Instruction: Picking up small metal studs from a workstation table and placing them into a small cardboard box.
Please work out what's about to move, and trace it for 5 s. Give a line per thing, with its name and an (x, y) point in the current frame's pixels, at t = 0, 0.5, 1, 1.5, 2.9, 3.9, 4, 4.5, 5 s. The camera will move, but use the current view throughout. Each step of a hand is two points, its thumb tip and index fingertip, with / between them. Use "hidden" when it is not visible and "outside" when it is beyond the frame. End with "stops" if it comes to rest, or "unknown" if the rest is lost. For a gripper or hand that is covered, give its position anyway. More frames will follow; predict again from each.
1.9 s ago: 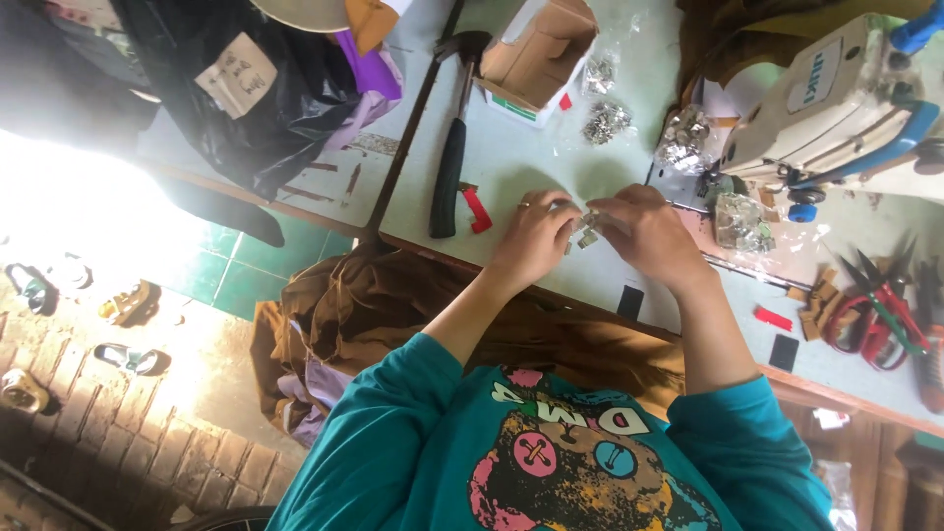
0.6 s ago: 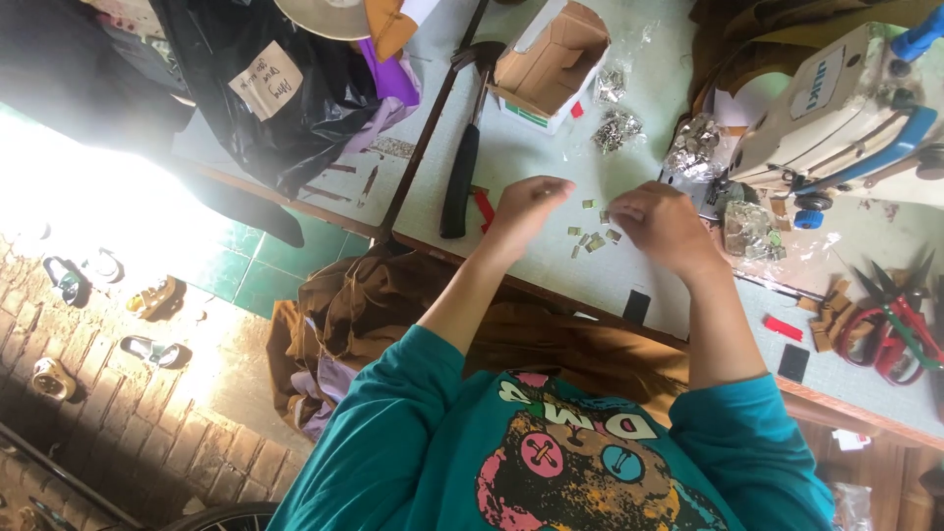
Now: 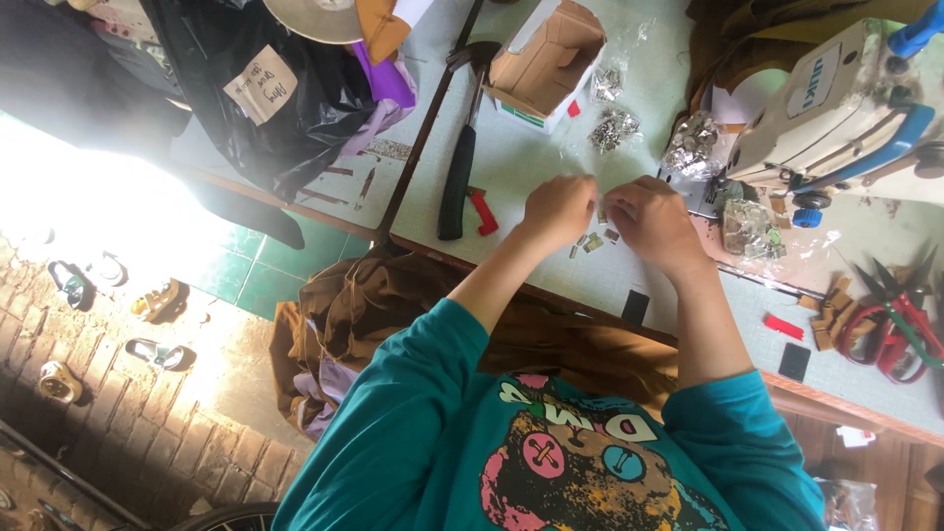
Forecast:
bunch of small metal studs: hidden hidden hidden (568, 200) hidden hidden hidden (581, 216) (650, 248)
left hand: (589, 202)/(592, 203) (588, 201)/(590, 202) (589, 207)/(587, 193) (558, 163)/(569, 169) (571, 230)/(572, 240) (581, 208)/(585, 208) (588, 201)/(592, 200) (569, 169)/(601, 176) (653, 197)/(691, 209)
right hand: (616, 207)/(605, 200) (612, 213)/(606, 205) (599, 201)/(598, 199) (592, 186)/(588, 181) (599, 242)/(594, 229) (599, 207)/(591, 199) (602, 202)/(593, 197) (598, 205)/(591, 192) (734, 226)/(723, 219)

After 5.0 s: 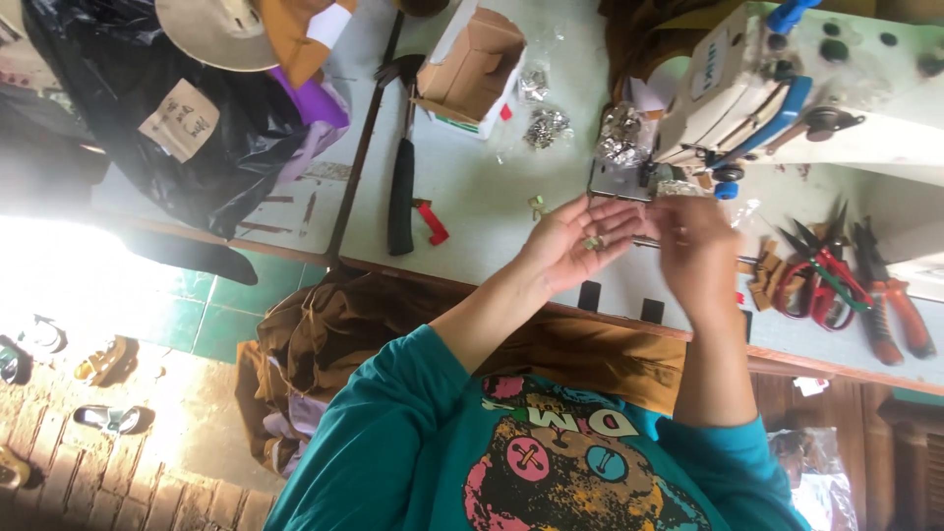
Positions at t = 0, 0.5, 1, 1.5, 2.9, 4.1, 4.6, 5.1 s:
bunch of small metal studs: (593, 242) (683, 246) (714, 224) (704, 214) hidden hidden hidden hidden
bunch of small metal studs: (537, 207) (537, 207) (537, 207) (537, 207) (537, 207) hidden (549, 178) hidden
left hand: (589, 193)/(624, 200) (678, 209)/(703, 213) (717, 185)/(703, 186) (703, 166)/(683, 181) (526, 209)/(526, 209) (563, 217)/(565, 216) (543, 174)/(554, 169) (547, 204)/(556, 198)
right hand: (663, 211)/(652, 206) (740, 214)/(749, 195) (758, 233)/(753, 222) (760, 231)/(745, 221) (559, 230)/(560, 222) (627, 211)/(625, 200) (585, 206)/(580, 199) (573, 202)/(570, 198)

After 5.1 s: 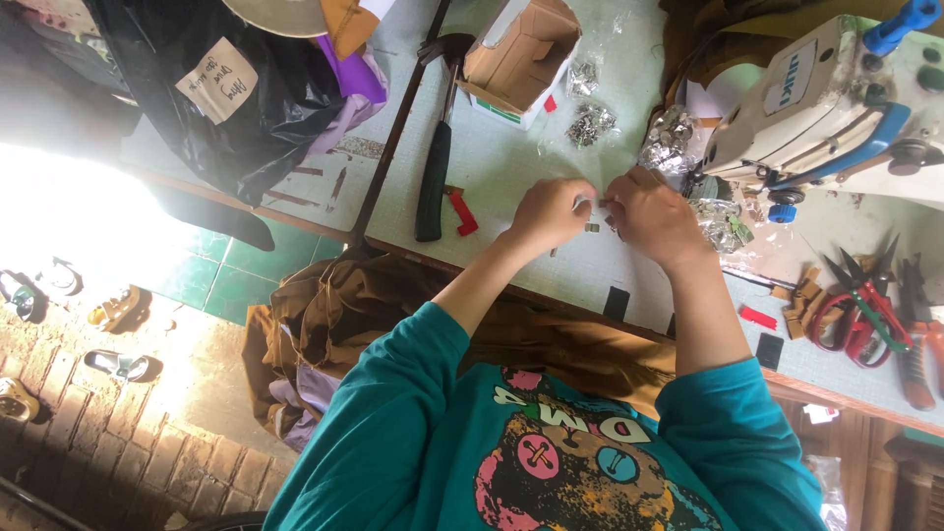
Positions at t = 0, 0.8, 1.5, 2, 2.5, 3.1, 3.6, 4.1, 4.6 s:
bunch of small metal studs: hidden hidden hidden hidden (602, 202) (606, 201) (604, 197) (607, 186) (570, 187)
left hand: (587, 204)/(596, 197) (615, 164)/(624, 157) (592, 206)/(595, 206) (596, 206)/(595, 202) (593, 210)/(591, 213) (592, 208)/(594, 207) (594, 205)/(596, 207) (601, 192)/(599, 195) (568, 180)/(558, 178)
right hand: (615, 204)/(611, 199) (630, 192)/(631, 189) (634, 205)/(625, 198) (630, 200)/(623, 191) (624, 195)/(615, 188) (629, 192)/(621, 186) (622, 197)/(615, 190) (625, 191)/(615, 184) (625, 218)/(617, 220)

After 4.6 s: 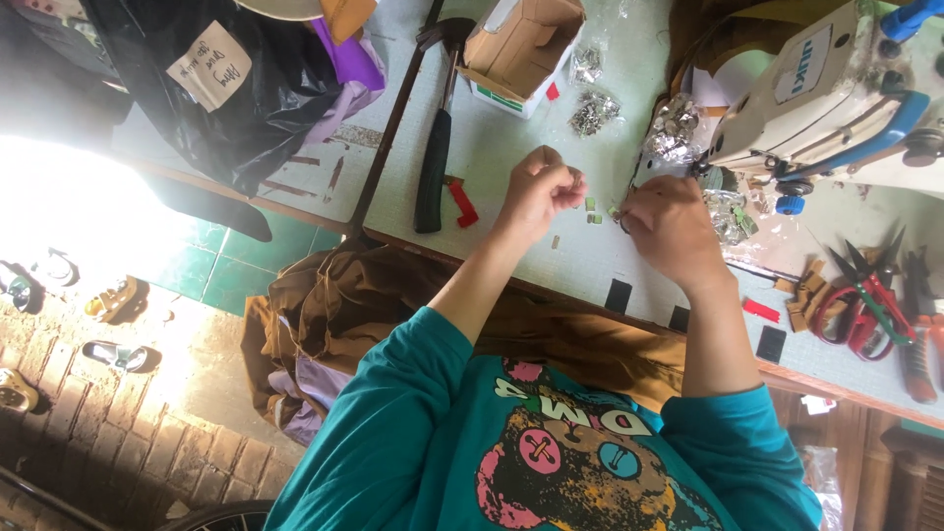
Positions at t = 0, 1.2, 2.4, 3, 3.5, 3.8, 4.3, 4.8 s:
left hand: (571, 174)/(560, 172) (610, 228)/(617, 225) (616, 230)/(620, 232) (568, 161)/(564, 166) (548, 171)/(557, 171) (592, 209)/(595, 206) (595, 226)/(604, 226) (612, 222)/(621, 218)
right hand: (629, 213)/(620, 215) (640, 231)/(633, 225) (638, 236)/(638, 227) (629, 232)/(627, 231) (649, 228)/(633, 228) (621, 224)/(610, 222) (644, 236)/(635, 234) (639, 243)/(629, 239)

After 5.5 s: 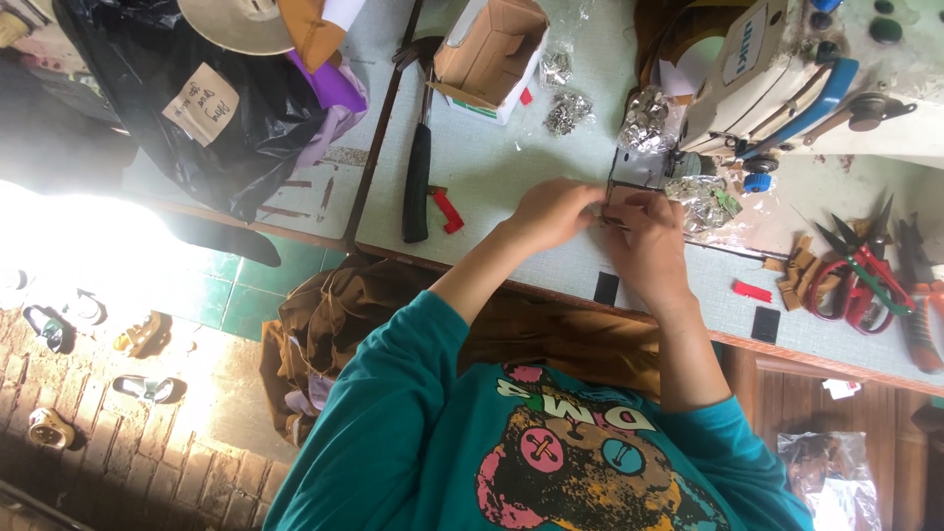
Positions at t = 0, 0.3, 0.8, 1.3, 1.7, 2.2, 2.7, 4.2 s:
left hand: (591, 217)/(602, 206) (590, 219)/(598, 219) (570, 299)/(573, 282) (517, 214)/(524, 220) (594, 191)/(591, 210) (695, 244)/(712, 230) (686, 191)/(707, 178) (553, 204)/(556, 205)
right hand: (613, 225)/(609, 217) (609, 219)/(607, 212) (614, 228)/(607, 223) (569, 228)/(564, 228) (619, 204)/(601, 200) (682, 210)/(663, 211) (717, 214)/(700, 200) (592, 209)/(582, 198)

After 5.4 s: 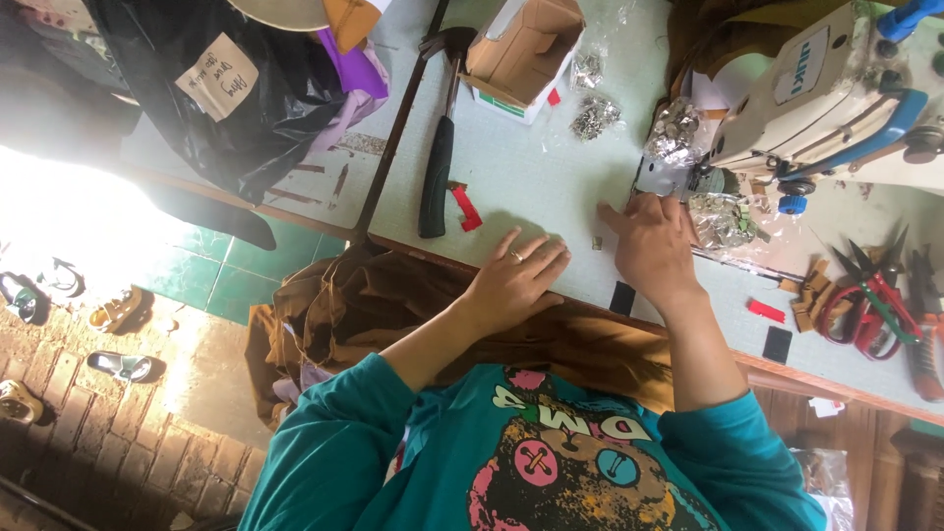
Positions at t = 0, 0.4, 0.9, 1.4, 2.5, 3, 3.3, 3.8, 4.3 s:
narrow metal clip: hidden hidden hidden (538, 225) (582, 218) (672, 238) (666, 232) (623, 135) (610, 21)
left hand: (565, 301)/(568, 257) (565, 293)/(565, 285) (561, 286)/(570, 284) (533, 228)/(543, 215) (575, 218)/(573, 192) (665, 234)/(667, 200) (620, 237)/(635, 212) (595, 260)/(605, 246) (579, 251)/(604, 232)
right hand: (631, 230)/(606, 222) (635, 202)/(618, 197) (622, 215)/(623, 192) (632, 217)/(614, 203) (623, 225)/(615, 217) (683, 237)/(682, 234) (680, 230)/(673, 230) (637, 132)/(635, 136) (626, 12)/(619, 14)

